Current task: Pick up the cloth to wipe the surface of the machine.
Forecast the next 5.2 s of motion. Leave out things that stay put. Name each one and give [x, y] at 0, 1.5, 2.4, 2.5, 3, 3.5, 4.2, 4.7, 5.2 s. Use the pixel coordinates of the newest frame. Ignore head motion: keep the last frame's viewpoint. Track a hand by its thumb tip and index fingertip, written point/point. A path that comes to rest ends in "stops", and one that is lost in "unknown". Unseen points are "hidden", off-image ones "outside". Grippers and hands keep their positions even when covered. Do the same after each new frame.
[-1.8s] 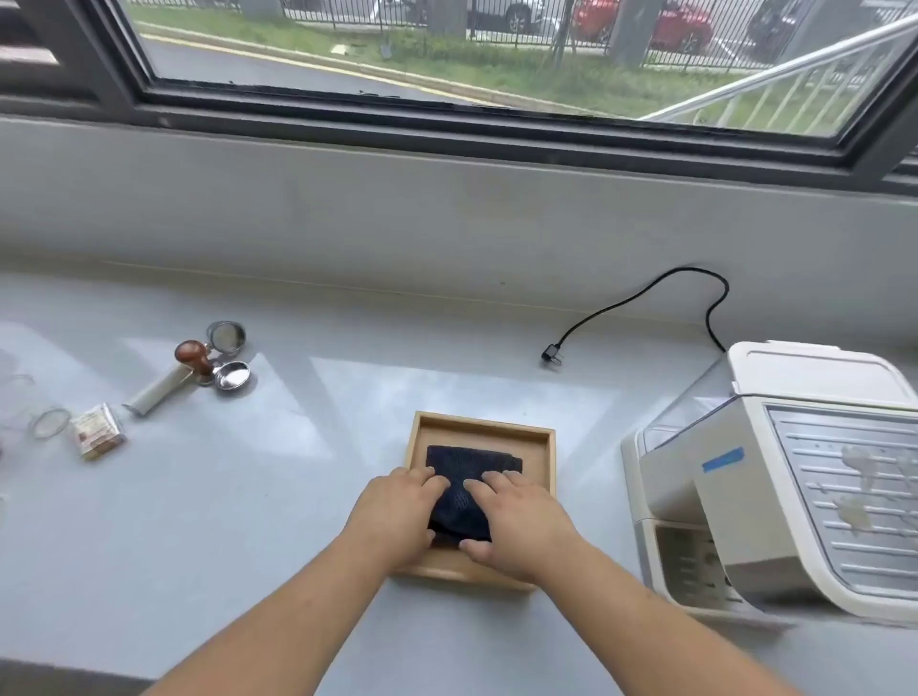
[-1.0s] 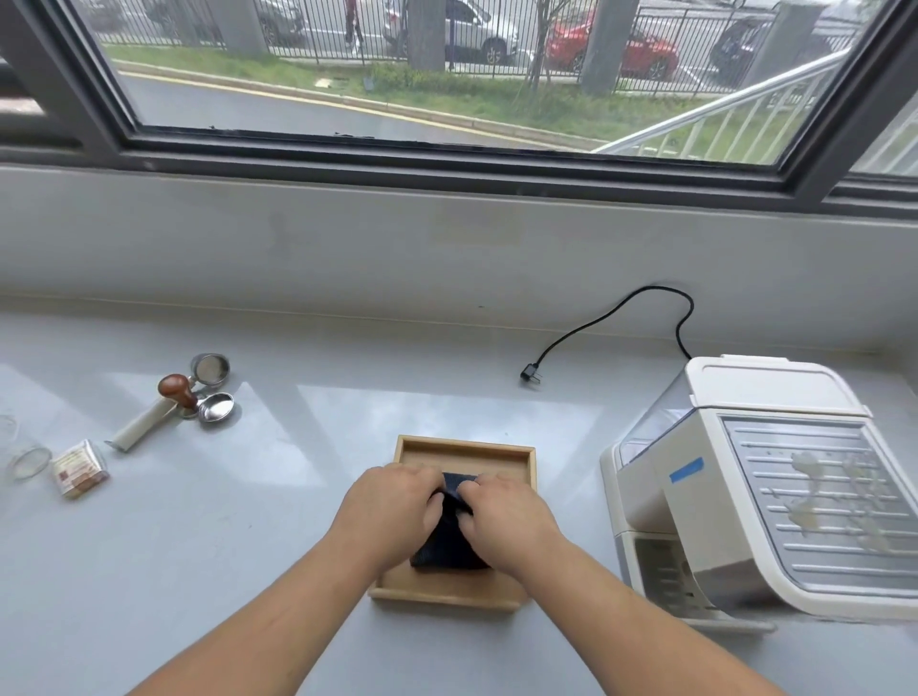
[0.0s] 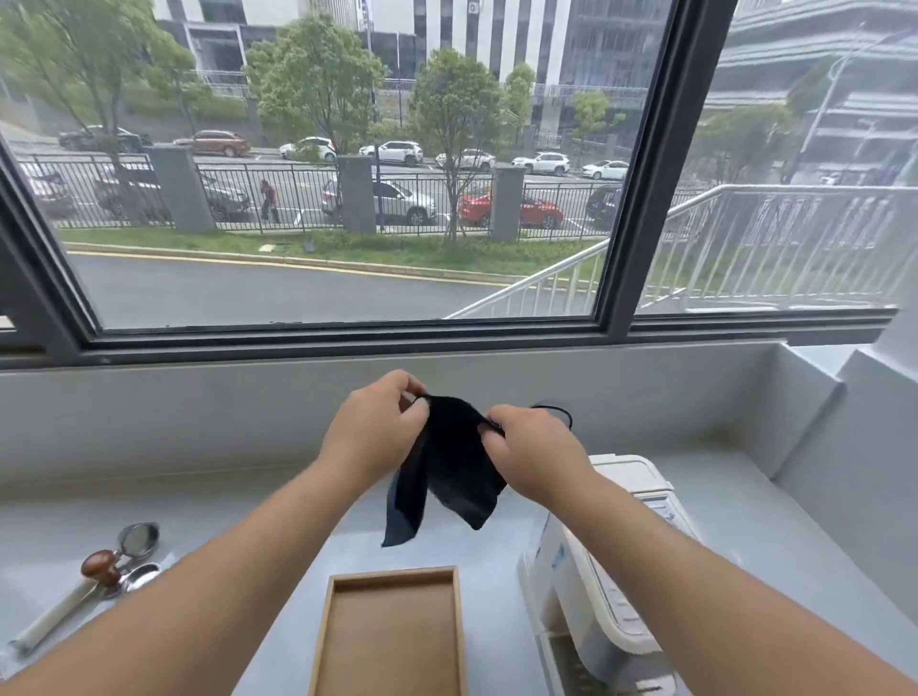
dark blue cloth: [448, 462] [613, 485] [610, 483] [613, 490] [620, 497] [628, 508] [672, 558] [645, 503] [604, 480]
left hand: [420, 398]/[425, 399] [630, 555]/[561, 466] [598, 534]/[562, 477] [595, 532]/[562, 477] [604, 527]/[563, 483] [583, 510]/[560, 474] [583, 509]/[560, 477] [575, 507]/[561, 477] [569, 510]/[559, 476]
right hand: [490, 425]/[499, 445] [606, 489]/[605, 444] [607, 500]/[587, 461] [607, 506]/[587, 468] [623, 524]/[589, 500] [624, 554]/[590, 508] [682, 617]/[636, 554] [639, 524]/[619, 477] [592, 500]/[570, 462]

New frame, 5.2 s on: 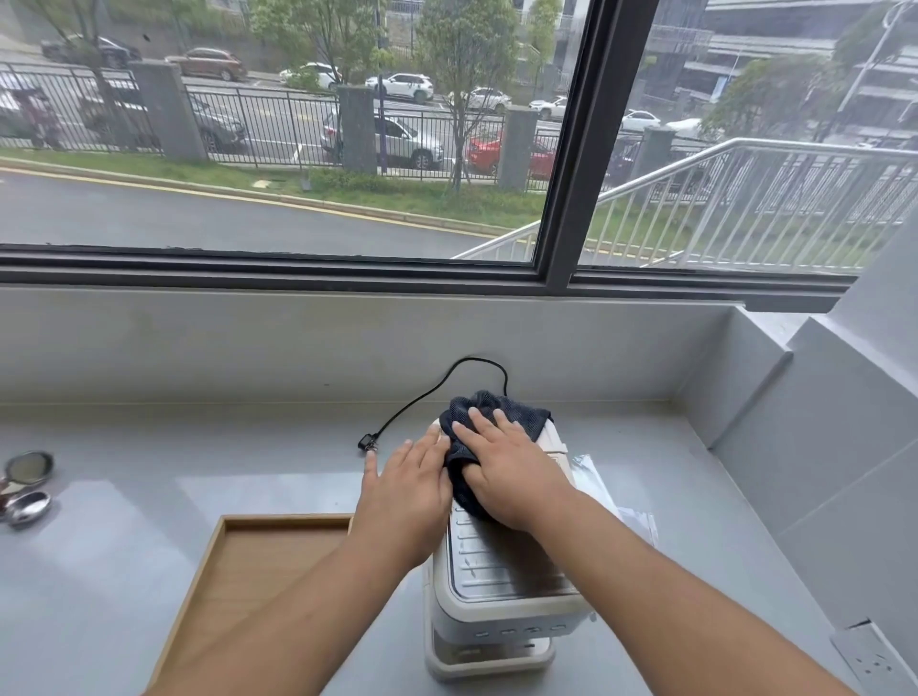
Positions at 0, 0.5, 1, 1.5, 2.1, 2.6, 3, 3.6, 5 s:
dark blue cloth: [488, 438] [488, 481] [522, 533] [527, 461] [492, 436] [518, 445] [521, 438] [577, 489] [478, 621]
left hand: [441, 467]/[442, 430] [430, 467]/[442, 430] [449, 464]/[446, 438] [443, 464]/[444, 435] [438, 471]/[443, 432] [475, 478]/[446, 433] [475, 476]/[447, 433] [474, 472]/[445, 433] [446, 555]/[443, 527]
right hand: [469, 458]/[457, 417] [465, 535]/[452, 473] [521, 584]/[491, 513] [517, 483]/[511, 434] [465, 474]/[457, 426] [500, 471]/[498, 424] [539, 431]/[533, 403] [600, 492]/[580, 505] [422, 657]/[448, 634]

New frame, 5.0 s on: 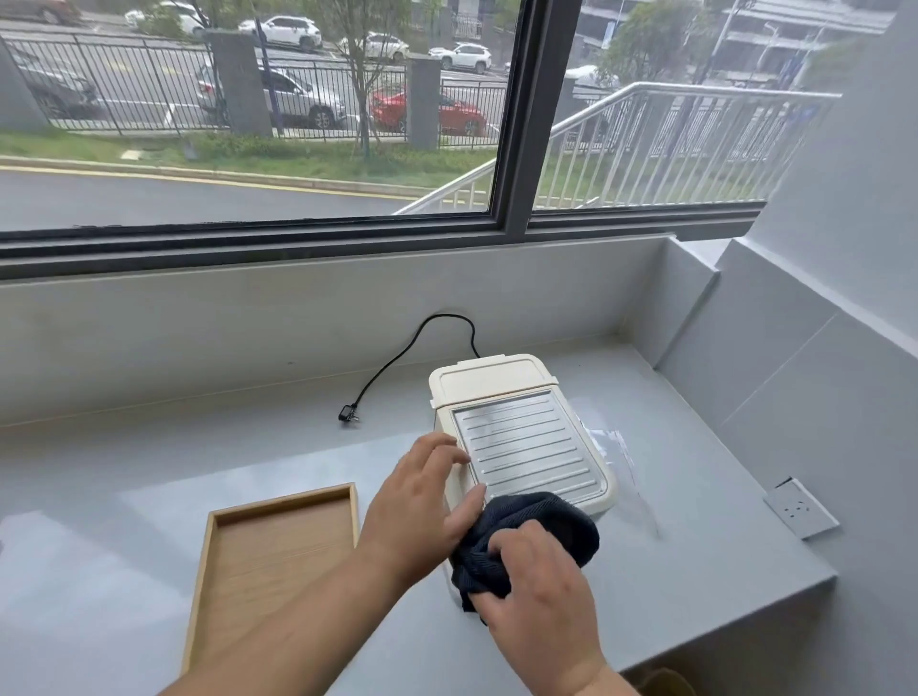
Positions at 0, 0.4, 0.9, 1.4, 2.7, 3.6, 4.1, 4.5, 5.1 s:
dark blue cloth: [519, 538] [508, 513] [446, 477] [475, 493] [415, 449] [436, 543] [481, 600] [541, 575] [586, 538]
left hand: [479, 488]/[468, 466] [440, 492]/[462, 525] [402, 465]/[436, 471] [472, 473]/[449, 451] [418, 430]/[420, 441] [451, 539]/[445, 537] [471, 587]/[456, 602] [523, 608]/[528, 591] [611, 575]/[604, 556]
right hand: [474, 581]/[495, 555] [446, 571]/[439, 525] [435, 510]/[401, 473] [493, 485]/[483, 452] [502, 486]/[492, 464] [502, 487]/[493, 462] [533, 520]/[520, 498] [536, 626]/[529, 571] [571, 580]/[556, 568]

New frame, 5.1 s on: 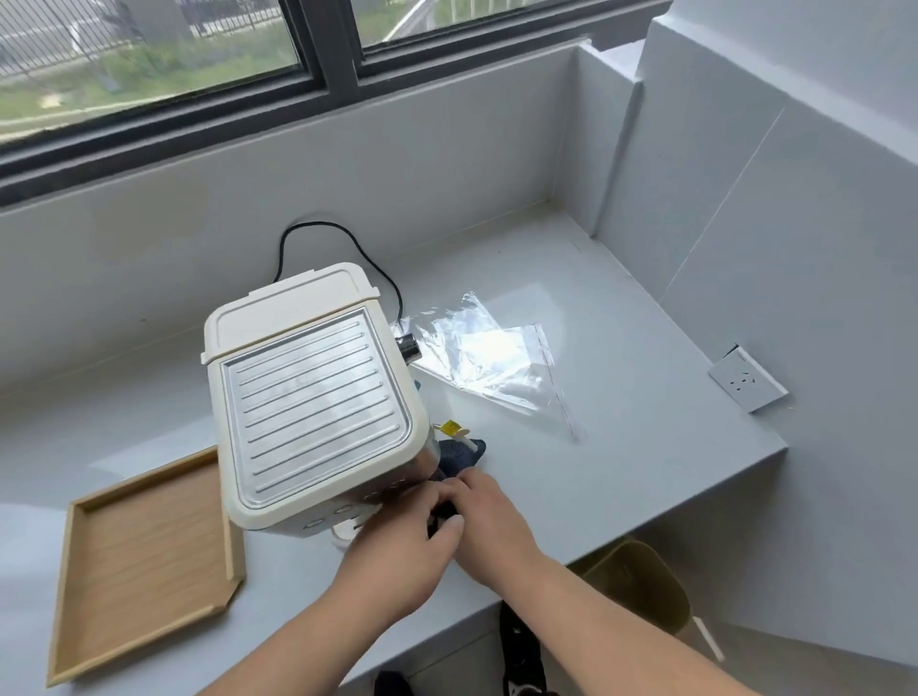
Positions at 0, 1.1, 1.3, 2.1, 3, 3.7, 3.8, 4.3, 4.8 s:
dark blue cloth: [452, 471] [446, 442] [449, 428] [423, 381] [389, 293] [408, 302] [417, 303] [422, 261] [300, 306]
white water tank lid: [288, 310] [288, 310] [288, 310] [288, 310] [274, 290] [285, 297] [277, 305] stops
left hand: [458, 518]/[461, 493] [377, 369]/[358, 345] [377, 369]/[358, 345] [380, 370]/[362, 351] [379, 369]/[361, 348] [371, 359]/[274, 292] [368, 361]/[279, 301] [347, 361]/[284, 307] [255, 351]/[254, 320]
right hand: [444, 516]/[431, 504] [452, 435]/[447, 438] [457, 418]/[447, 420] [416, 347]/[410, 359] [376, 254]/[371, 266] [399, 267]/[400, 280] [415, 265]/[415, 278] [437, 196]/[438, 215] [272, 297]/[288, 298]

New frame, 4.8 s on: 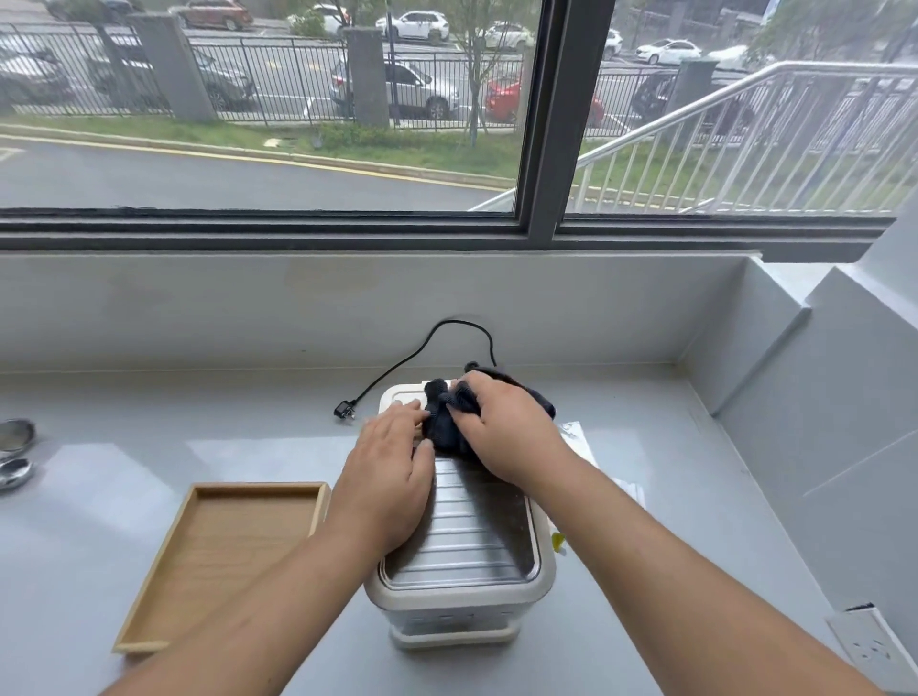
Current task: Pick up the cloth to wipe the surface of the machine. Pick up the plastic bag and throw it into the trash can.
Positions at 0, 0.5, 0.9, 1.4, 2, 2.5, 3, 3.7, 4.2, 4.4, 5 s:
dark blue cloth: [466, 413] [455, 427] [474, 456] [464, 492] [501, 447] stops
clear plastic bag: [595, 471] [595, 471] [595, 471] [595, 471] [595, 471] [595, 471] [595, 471] [584, 480] [613, 488] [653, 483] [783, 461]
left hand: [422, 440]/[427, 411] [386, 434]/[405, 426] [431, 452]/[437, 436] [467, 421]/[478, 409] [596, 424]/[581, 375] [665, 461]/[647, 397] [630, 505]/[621, 451] [596, 530]/[589, 487] [599, 510]/[605, 483] [622, 475]/[633, 475] [758, 459]/[765, 462]
right hand: [454, 403]/[464, 406] [435, 456]/[415, 417] [474, 476]/[450, 449] [463, 501]/[468, 446] [599, 441]/[604, 402] [658, 461]/[663, 428] [646, 510]/[653, 474] [620, 563]/[617, 544] [677, 526]/[679, 527] [729, 507]/[729, 502] [849, 509]/[888, 503]

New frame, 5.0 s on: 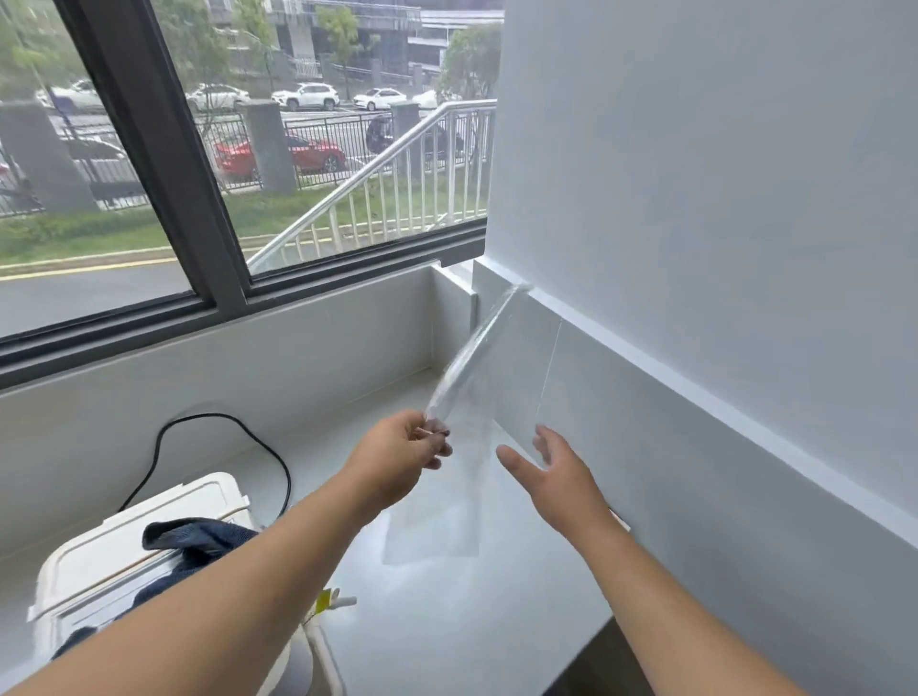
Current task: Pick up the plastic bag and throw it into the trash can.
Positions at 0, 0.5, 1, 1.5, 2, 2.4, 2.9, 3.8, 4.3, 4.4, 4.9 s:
clear plastic bag: [452, 431] [480, 546] outside outside outside outside outside outside outside outside outside
left hand: [438, 437]/[443, 437] [454, 492]/[455, 490] [513, 572]/[559, 571] outside/[834, 671] [798, 622]/[858, 666] [824, 655]/[840, 664] [736, 677]/[765, 677] outside/[587, 657] outside/[561, 659] outside/[560, 658] outside/[555, 658]
right hand: [499, 445]/[538, 422] [508, 536]/[510, 528] [726, 664]/[694, 616] outside outside outside outside outside outside outside outside

